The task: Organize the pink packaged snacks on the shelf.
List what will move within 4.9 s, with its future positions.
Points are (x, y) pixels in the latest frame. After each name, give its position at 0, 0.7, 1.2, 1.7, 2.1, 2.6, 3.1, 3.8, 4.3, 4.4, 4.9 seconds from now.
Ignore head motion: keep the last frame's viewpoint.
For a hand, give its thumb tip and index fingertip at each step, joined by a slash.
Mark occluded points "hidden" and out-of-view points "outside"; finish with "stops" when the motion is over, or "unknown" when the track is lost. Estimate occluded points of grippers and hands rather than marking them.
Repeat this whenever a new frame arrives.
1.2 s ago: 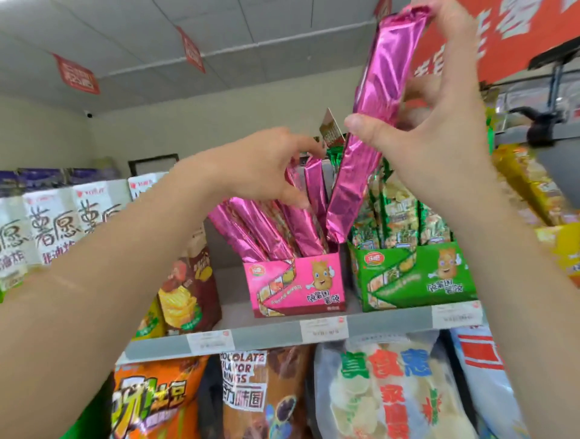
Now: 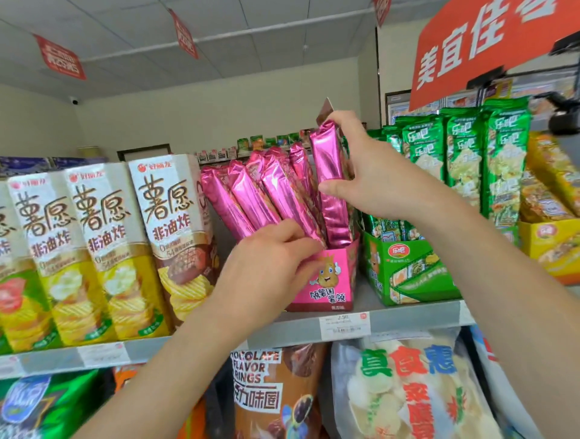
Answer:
long pink foil snack packet: (333, 190) (295, 195) (283, 197) (269, 200) (259, 210) (282, 209) (292, 181) (269, 201) (275, 203) stops
pink snack display box: (308, 279) (301, 280) (293, 279) (289, 280) (279, 287) (286, 286) (285, 284) (293, 283) (307, 285) (318, 284) (322, 279)
green snack display box: (421, 267) (421, 267) (421, 267) (421, 267) (421, 267) (421, 267) (421, 267) (421, 267) (421, 267) (421, 267) (453, 267)
left hand: (323, 262)/(319, 251) (269, 258)/(271, 265) (244, 166)/(247, 167) (278, 180)/(261, 152) (268, 189)/(264, 147) (295, 183)/(281, 161) (296, 140)/(280, 139) (257, 215)/(249, 158) (278, 293)/(271, 265) (287, 293)/(283, 261) (294, 286)/(285, 259)
right hand: (319, 181)/(325, 115) (269, 187)/(277, 121) (255, 214)/(280, 120) (290, 280)/(296, 235) (271, 274)/(273, 260) (294, 250)/(288, 245) (311, 268)/(318, 252) (325, 262)/(327, 244) (346, 269)/(345, 256) (358, 263)/(356, 253) (411, 267)/(404, 237)

